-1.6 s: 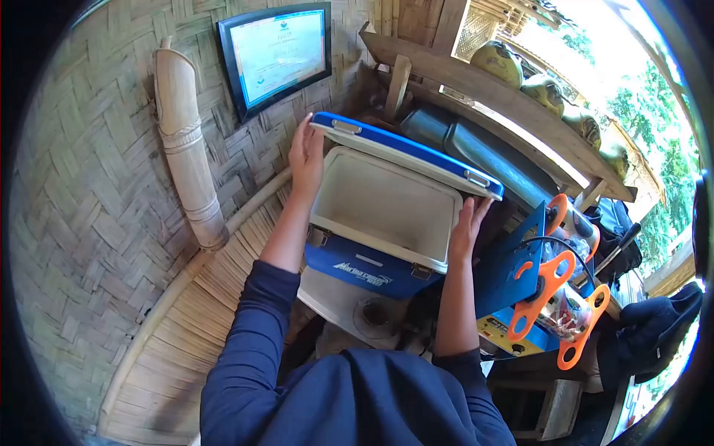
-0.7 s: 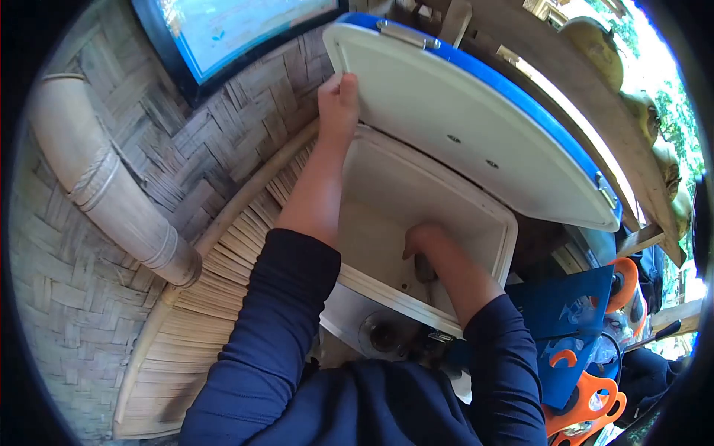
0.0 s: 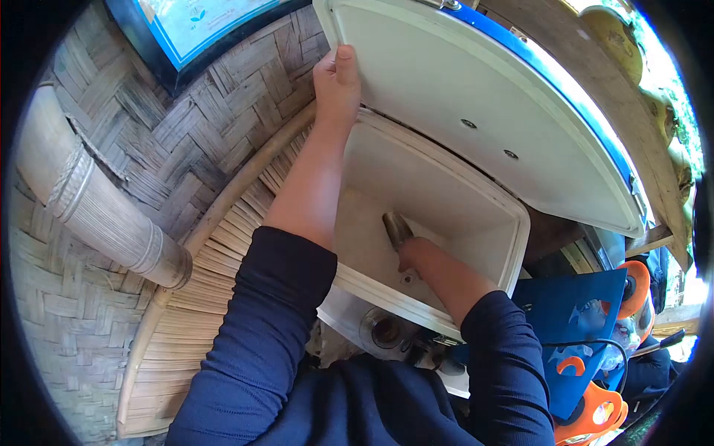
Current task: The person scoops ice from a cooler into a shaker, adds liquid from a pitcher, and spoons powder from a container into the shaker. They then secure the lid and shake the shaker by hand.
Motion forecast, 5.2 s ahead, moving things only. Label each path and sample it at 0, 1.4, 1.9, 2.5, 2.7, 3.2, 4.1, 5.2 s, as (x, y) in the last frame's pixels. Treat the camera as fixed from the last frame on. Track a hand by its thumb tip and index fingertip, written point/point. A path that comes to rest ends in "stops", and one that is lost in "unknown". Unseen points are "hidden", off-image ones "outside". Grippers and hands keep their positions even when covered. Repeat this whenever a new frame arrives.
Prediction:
metal ice scoop: (397, 231) (361, 224) (404, 218) (432, 269) (414, 281) (377, 258) (340, 242) (357, 227)
left hand: (346, 43)/(365, 57) (347, 42)/(354, 70) (348, 41)/(348, 71) (355, 37)/(354, 69) (351, 37)/(361, 62) (354, 37)/(358, 65) (354, 37)/(367, 54) (356, 31)/(373, 47)
right hand: (408, 267)/(409, 260) (390, 252)/(393, 245) (428, 217)/(422, 215) (439, 271)/(438, 264) (427, 282)/(435, 278) (397, 263)/(408, 264) (361, 255)/(364, 244) (381, 244)/(381, 230)

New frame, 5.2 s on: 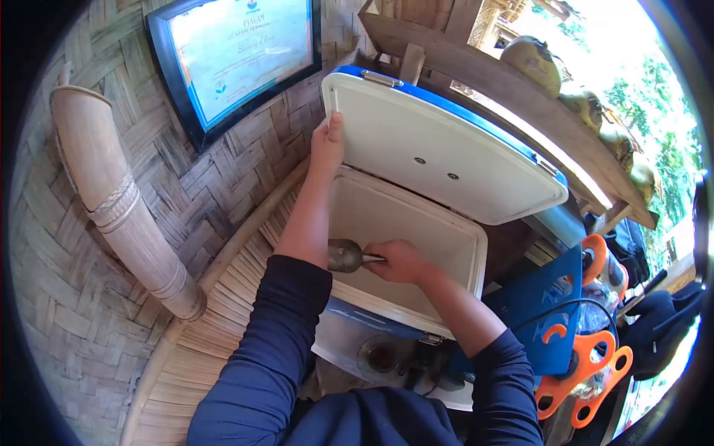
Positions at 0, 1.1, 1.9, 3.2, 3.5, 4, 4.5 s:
blue cooler lid: (441, 145) (440, 142) (438, 147) (435, 147) (431, 144) (403, 160) (408, 213)
metal ice scoop: (347, 255) (414, 389) (396, 370) (412, 291) (404, 292) (440, 310) hidden
left hand: (337, 110)/(347, 119) (340, 108)/(350, 118) (342, 107)/(350, 115) (339, 110)/(334, 120) (340, 111)/(340, 144) (331, 134)/(334, 145) (316, 200)/(295, 183)
right hand: (367, 266)/(365, 257) (423, 414)/(424, 411) (408, 388)/(411, 386) (423, 288)/(425, 292) (415, 287)/(411, 283) (466, 245)/(476, 235) (543, 324)/(547, 279)

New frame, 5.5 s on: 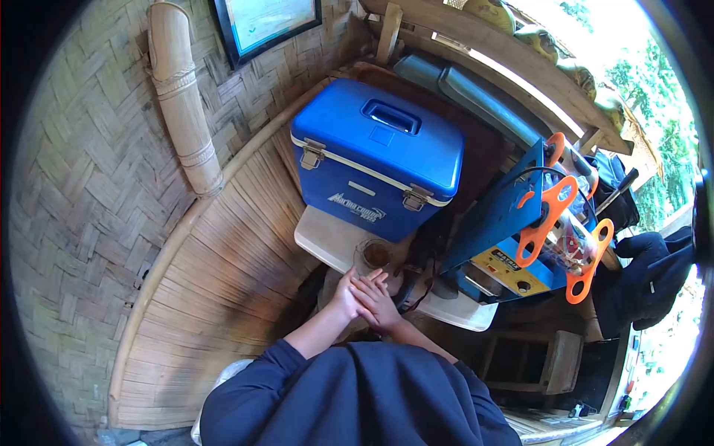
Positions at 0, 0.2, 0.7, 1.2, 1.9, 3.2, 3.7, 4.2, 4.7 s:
glass cup of tea on saucer: (376, 255) (376, 255) (375, 255) (373, 258) (374, 257) (486, 339) (539, 433) outside hidden
left hand: (355, 266)/(383, 269) (355, 263)/(382, 264) (368, 276)/(347, 265) (368, 279)/(350, 263) (370, 276)/(356, 262) (457, 343)/(465, 320) (529, 423)/(541, 410) outside outside
right hand: (358, 308)/(351, 286) (388, 286)/(391, 265) (392, 266)/(394, 237) (384, 269)/(384, 237) (375, 272)/(384, 238) (479, 353)/(513, 332) (530, 438)/(558, 437) unknown

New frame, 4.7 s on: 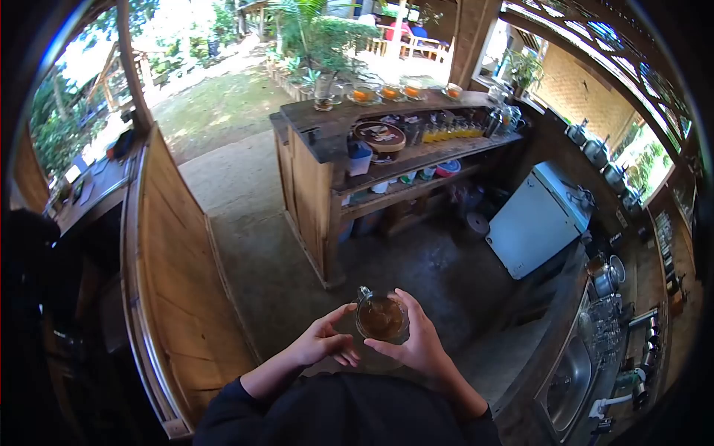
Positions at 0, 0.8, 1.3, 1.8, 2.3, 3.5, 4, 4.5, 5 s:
glass cup of tea on saucer: (382, 318) (437, 195) (484, 163) (477, 130) (464, 103) (432, 91) stops
left hand: (349, 337)/(354, 307) (416, 198)/(421, 189) (473, 165)/(472, 160) (472, 135)/(466, 131) (462, 107)/(452, 103) (437, 97)/(424, 96) (436, 97)/(422, 97) (450, 102)/(439, 101) (468, 100)/(465, 99)
right hand: (370, 344)/(400, 291) (430, 198)/(451, 178) (481, 164)/(493, 149) (478, 130)/(482, 118) (468, 102)/(466, 91) (444, 89)/(428, 80) (443, 91)/(427, 81) (447, 91)/(438, 76) (473, 99)/(467, 88)

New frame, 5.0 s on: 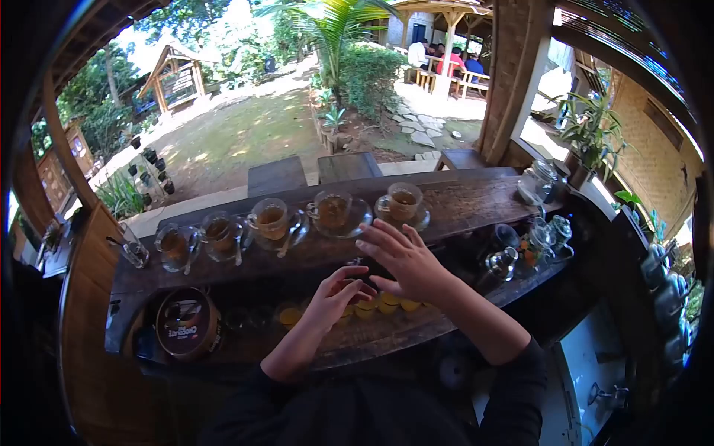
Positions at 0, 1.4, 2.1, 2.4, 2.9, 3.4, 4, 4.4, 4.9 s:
metal teaspoon: hidden hidden hidden hidden hidden (548, 267) (367, 213) (359, 222) (359, 226)
left hand: (359, 281)/(365, 268) (512, 303)/(508, 299) (512, 301)/(508, 299) (514, 301)/(510, 299) (511, 318)/(506, 318) (398, 390)/(399, 386) (269, 349)/(272, 344) (230, 325)/(231, 319) (251, 311)/(243, 300)
right hand: (374, 280)/(364, 243) (597, 195)/(599, 188) (581, 165)/(592, 168) (593, 148)/(605, 142) (621, 206)/(634, 189) (574, 281)/(573, 277) (376, 223)/(369, 222) (357, 228)/(356, 225) (357, 238)/(358, 223)

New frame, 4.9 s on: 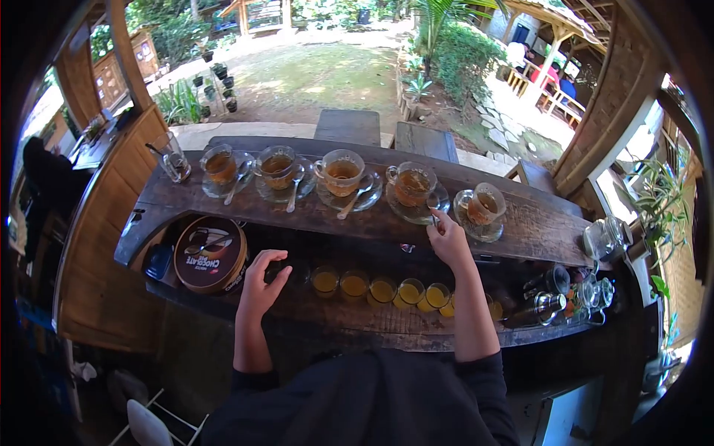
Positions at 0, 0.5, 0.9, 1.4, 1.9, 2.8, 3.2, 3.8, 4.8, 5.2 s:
steel cocktail shaker: (535, 309) (535, 309) (535, 309) (536, 309) (553, 329) (333, 409) (246, 401) (251, 316) (268, 277) (228, 275)
left hand: (289, 270)/(284, 255) (278, 278)/(279, 270) (271, 287)/(274, 282) (329, 322)/(333, 316) (435, 378)/(439, 370) outside/(299, 423) (247, 441)/(199, 407) (252, 369)/(216, 322) (242, 322)/(243, 275) (197, 323)/(207, 275)
right hand: (430, 227)/(434, 211) (425, 221)/(435, 214) (440, 236)/(459, 217) (537, 318)/(560, 305) (559, 344)/(594, 334) outside/(333, 437) (216, 445)/(212, 431) (204, 317)/(205, 304) (235, 254)/(241, 237) (175, 247)/(178, 237)

